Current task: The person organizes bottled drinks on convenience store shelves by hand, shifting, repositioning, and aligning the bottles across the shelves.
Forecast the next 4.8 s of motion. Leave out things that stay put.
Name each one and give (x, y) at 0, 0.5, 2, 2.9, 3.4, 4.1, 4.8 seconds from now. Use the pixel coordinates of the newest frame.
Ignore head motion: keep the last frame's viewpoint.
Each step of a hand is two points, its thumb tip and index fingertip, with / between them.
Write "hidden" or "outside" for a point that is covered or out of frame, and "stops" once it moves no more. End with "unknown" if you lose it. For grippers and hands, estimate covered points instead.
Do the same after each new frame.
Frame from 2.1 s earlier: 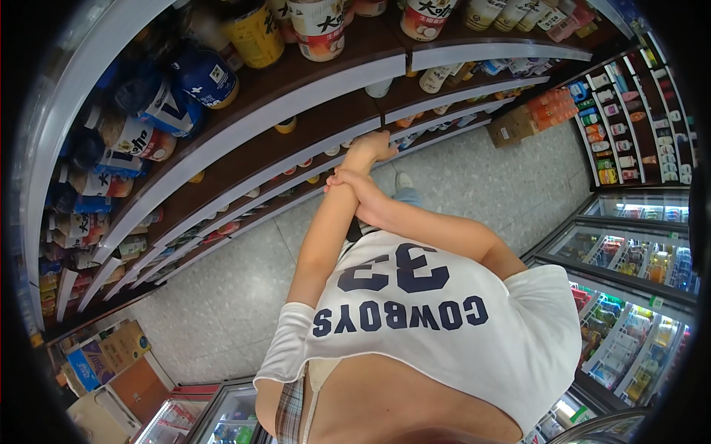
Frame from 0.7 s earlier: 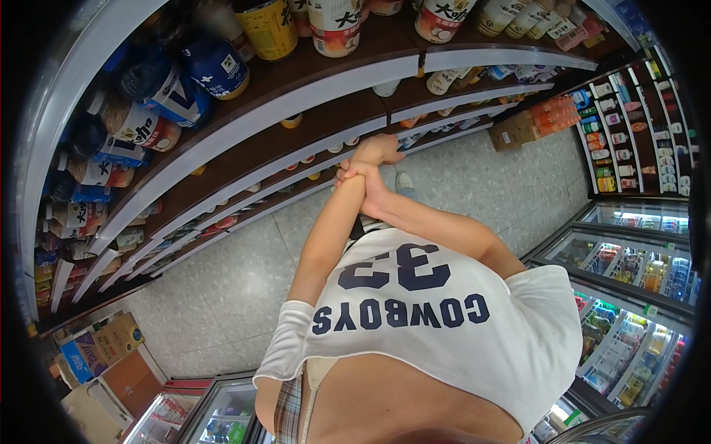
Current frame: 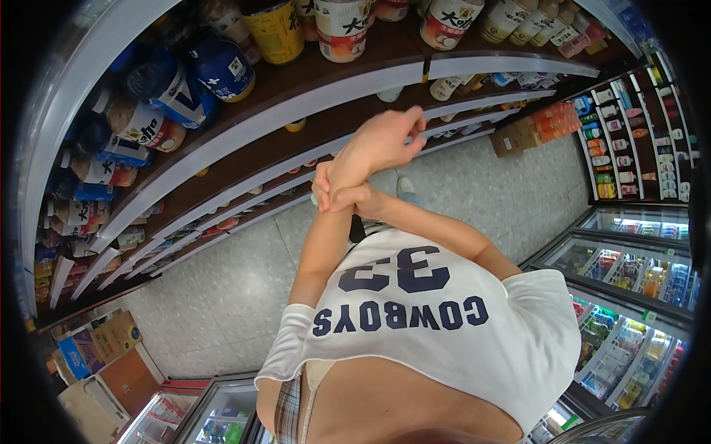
yellow-label drink bottle: (276, 30) (276, 30) (276, 30) (276, 30) (276, 30) (291, 9) (248, 26)
cream-label coffee bottle: hidden hidden outside (317, 12) (348, 25) (368, 23) (368, 23)
left hand: (421, 143)/(416, 130) (348, 69)/(300, 52) (374, 49)/(314, 19) (272, 84)/(214, 89) (274, 81)/(215, 87) (269, 85)/(217, 88) (269, 86)/(221, 88)
right hand: (334, 207)/(329, 189) (324, 182)/(318, 171) (316, 178)/(308, 156) outside outside outside outside

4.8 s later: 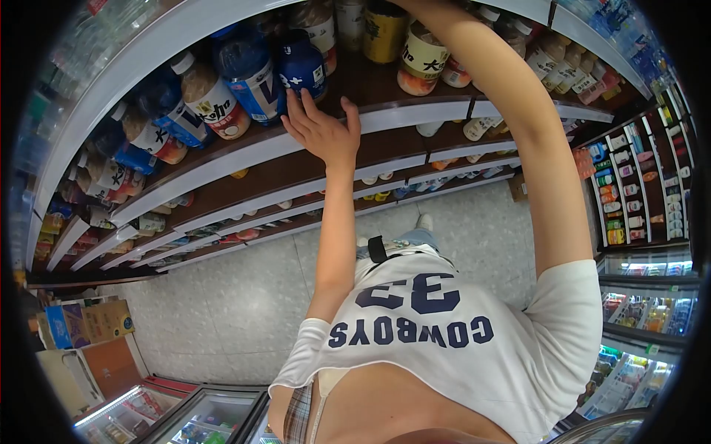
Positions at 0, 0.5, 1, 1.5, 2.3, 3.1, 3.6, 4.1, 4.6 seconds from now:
small navy 3+ bottle: (301, 69) (301, 69) (301, 69) (301, 69) (301, 69) (301, 69) (307, 71) (346, 36) (347, 39)
beige milk tea bottle: (349, 22) (353, 33) (346, 62) (345, 59) (355, 57) (383, 37) stops
red-and-white label coffee bottle: (318, 33) (318, 33) (318, 33) (318, 33) (318, 33) (323, 43) (396, 61) (452, 60) (407, 59)
left hand: (343, 99)/(303, 89) (341, 98)/(302, 88) (353, 94)/(301, 87) (352, 95)/(308, 88) (355, 92)/(294, 90) (337, 101)/(299, 92) (333, 90)/(296, 82) (370, 65)/(339, 47) (397, 80)/(348, 52)
right hand: (342, 6)/outside (354, 3)/outside (357, 11)/outside outside (353, 12)/outside (313, 26)/outside (382, 25)/outside (453, 166)/(460, 144) unknown

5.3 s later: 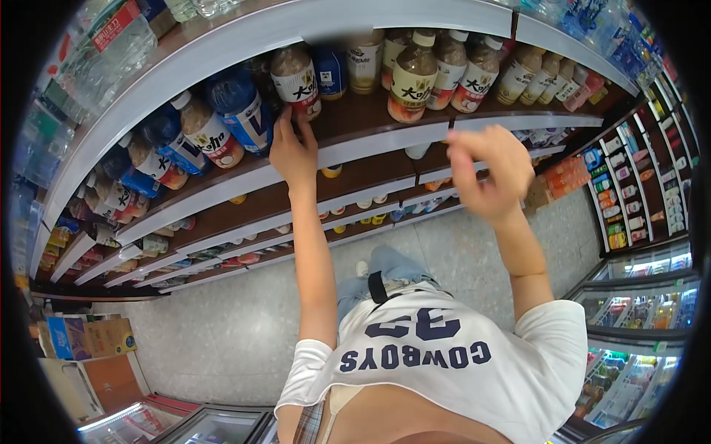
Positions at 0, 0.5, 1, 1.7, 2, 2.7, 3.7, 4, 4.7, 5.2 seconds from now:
large blue sports drink bottle: (241, 111) (241, 111) (241, 111) (247, 126) (247, 119) (214, 194) (246, 112) (261, 107) (264, 114) (240, 158)
cream-label coffee bottle: (412, 82) (412, 83) (356, 88) (356, 88) (356, 88) (356, 88) (356, 88) (356, 88) (308, 95) (286, 100)
cream-label coffee bottle: (393, 61) (393, 61) (408, 73) (405, 71) (403, 70) (403, 70) hidden hidden hidden hidden
red-and-white label coffee bottle: (295, 83) (305, 78) (311, 85) (300, 87) stops
left hand: (302, 116)/(289, 109) (313, 116)/(287, 100) (321, 114)/(282, 94) (268, 109)/(214, 124) (273, 107)/(217, 120) (264, 170)/(214, 157) (289, 114)/(221, 112) (295, 106)/(232, 100) (285, 121)/(252, 106) (276, 147)/(223, 151)
right hand: (454, 147)/(451, 134) (417, 103)/(431, 87) (367, 111)/(386, 79) (365, 112)/(380, 108) (376, 112)/(384, 112) (225, 87)/(237, 60) (401, 42)/(423, 39) (388, 60)/(410, 41) (304, 117)/(327, 71) (289, 133)/(313, 87)

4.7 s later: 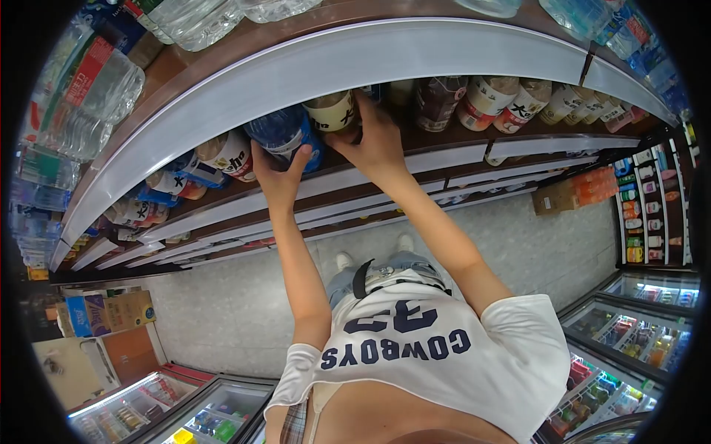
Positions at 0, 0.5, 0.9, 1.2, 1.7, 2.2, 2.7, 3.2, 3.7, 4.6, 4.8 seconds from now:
large blue sports drink bottle: (284, 137) (261, 189) (300, 168) (381, 108) (396, 105) (379, 100) stops
cream-label coffee bottle: (333, 115) (308, 122) (279, 127) stops
red-and-white label coffee bottle: (229, 155) (229, 155) (229, 155) (229, 155) (229, 155) (229, 155) (223, 151) (217, 208) (188, 247) (195, 239) (184, 240)
small navy 3+ bottle: hidden hidden hidden hidden hidden hidden hidden (205, 145) (225, 155) (313, 128) (303, 135)
left hand: (307, 145)/(270, 124) (299, 173)/(241, 180) (353, 171)/(300, 149) (414, 125)/(357, 91) (399, 124)/(345, 104) (288, 190)/(258, 197) (248, 137)/(187, 149) (243, 211)/(185, 205) (212, 249)/(159, 247) (213, 243)/(170, 232) (203, 247)/(164, 233)
right hand: (329, 138)/(355, 85) (313, 156)/(339, 105) (395, 153)/(404, 129) unknown

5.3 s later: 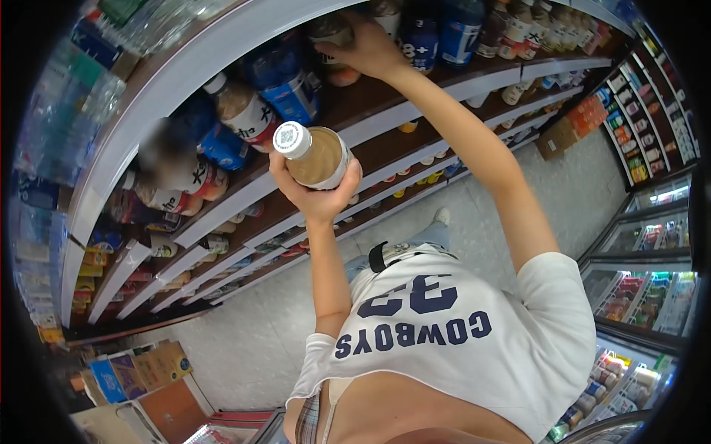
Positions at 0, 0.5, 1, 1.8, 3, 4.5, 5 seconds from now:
cream-label coffee bottle: (336, 49) (326, 75) stops
red-and-white label coffee bottle: (384, 19) (383, 35) (390, 41) (391, 60) (447, 41) (413, 66) (413, 66)
red-and-white label coffee bottle: (317, 158) (356, 49) (365, 53) (358, 58) (407, 38) (391, 48) (391, 48)
left hand: (352, 164)/(283, 141) (391, 54)/(322, 41) (389, 65)/(328, 62) (371, 68)/(332, 71) (406, 65)/(394, 67) (324, 111)/(279, 112) unknown
right hand: (316, 51)/(336, 14) (369, 4)/outside (377, 9)/outside (438, 67)/(445, 57) (443, 70)/(464, 45) (326, 37)/(337, 23) unknown

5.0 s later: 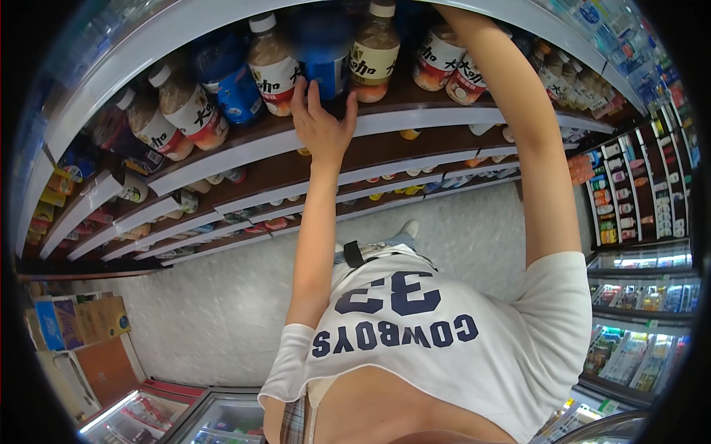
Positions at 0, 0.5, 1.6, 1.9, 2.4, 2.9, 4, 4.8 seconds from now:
red-and-white label coffee bottle: (438, 57) (438, 57) (440, 57) (440, 60) (466, 117) (393, 60) (374, 60) (374, 60)
large blue sports drink bottle: (323, 61) (326, 61) (348, 53) (369, 48) (408, 66) stops
dark brown bottle with orange cap: hidden hidden hidden hidden (304, 40) (304, 40) (336, 59) (327, 66)

